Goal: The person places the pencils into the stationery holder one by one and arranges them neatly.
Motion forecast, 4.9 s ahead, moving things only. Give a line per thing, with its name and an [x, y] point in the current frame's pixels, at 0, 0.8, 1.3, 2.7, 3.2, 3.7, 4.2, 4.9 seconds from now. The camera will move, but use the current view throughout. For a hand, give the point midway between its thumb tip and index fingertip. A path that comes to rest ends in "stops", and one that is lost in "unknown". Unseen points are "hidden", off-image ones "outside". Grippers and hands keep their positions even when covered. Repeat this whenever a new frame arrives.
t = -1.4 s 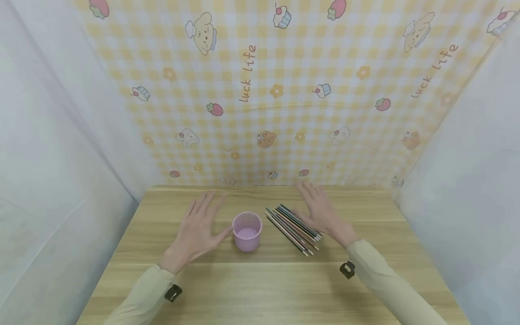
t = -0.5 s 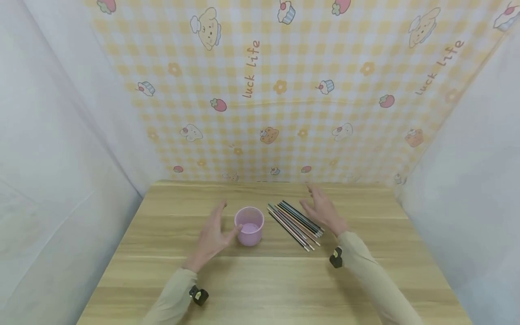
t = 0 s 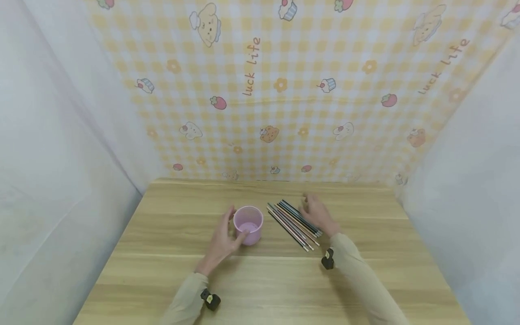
black pencil: [302, 216] [303, 212] [301, 213] [286, 190] [273, 180] [256, 188] [248, 203] [245, 210]
right hand: [299, 202] [295, 209] [293, 208] [282, 185] [272, 176] [254, 184] [244, 199] [245, 208]

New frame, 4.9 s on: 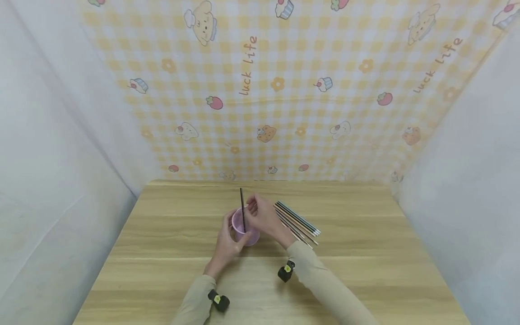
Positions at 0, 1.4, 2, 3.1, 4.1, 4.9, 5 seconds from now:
gray-green pencil: [299, 218] [299, 218] [299, 218] [298, 217] [298, 213] [298, 199] [298, 196]
right hand: [244, 209] [282, 182] [284, 193] [283, 205] [285, 204] [290, 185] [291, 183]

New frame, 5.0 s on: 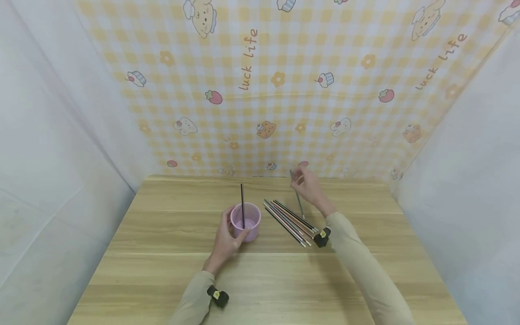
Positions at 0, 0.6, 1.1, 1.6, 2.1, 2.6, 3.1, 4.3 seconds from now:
gray-green pencil: [297, 193] [295, 188] [287, 183] [271, 181] [255, 196] [252, 203] [250, 207] [245, 206]
right hand: [291, 180] [296, 171] [293, 165] [279, 163] [258, 178] [250, 189] [247, 191] [271, 182]

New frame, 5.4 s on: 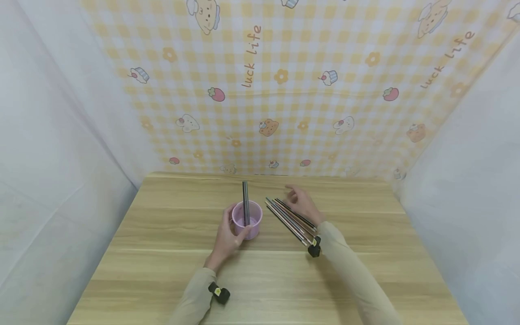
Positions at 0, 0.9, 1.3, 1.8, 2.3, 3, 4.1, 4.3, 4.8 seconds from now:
dark green pencil: [297, 214] [298, 214] [299, 213] [299, 210] [300, 204] [291, 193] [271, 177] [266, 181] [257, 195]
right hand: [282, 194] [282, 201] [281, 203] [281, 198] [283, 189] [283, 174] [277, 156] [271, 159] [258, 176]

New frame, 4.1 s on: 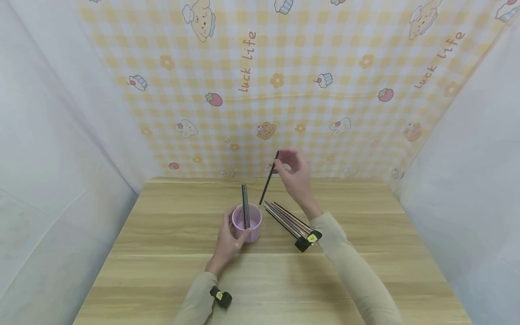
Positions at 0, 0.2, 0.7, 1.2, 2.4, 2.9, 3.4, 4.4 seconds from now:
dark green pencil: [269, 179] [263, 183] [255, 197] [255, 205] [249, 206] stops
right hand: [274, 158] [268, 162] [256, 178] [254, 187] [267, 185] [278, 192] [282, 200] [281, 208]

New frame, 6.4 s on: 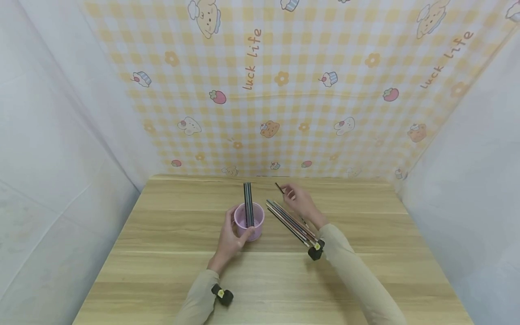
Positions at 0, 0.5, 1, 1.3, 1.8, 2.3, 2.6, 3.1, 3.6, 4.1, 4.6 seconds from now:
dark brown pencil: [292, 205] [289, 197] [283, 190] [276, 184] [265, 181] [258, 195] [255, 201] stops
right hand: [279, 193] [284, 184] [283, 177] [278, 171] [266, 168] [257, 181] [253, 189] [255, 192] [273, 188] [283, 197] [288, 205]

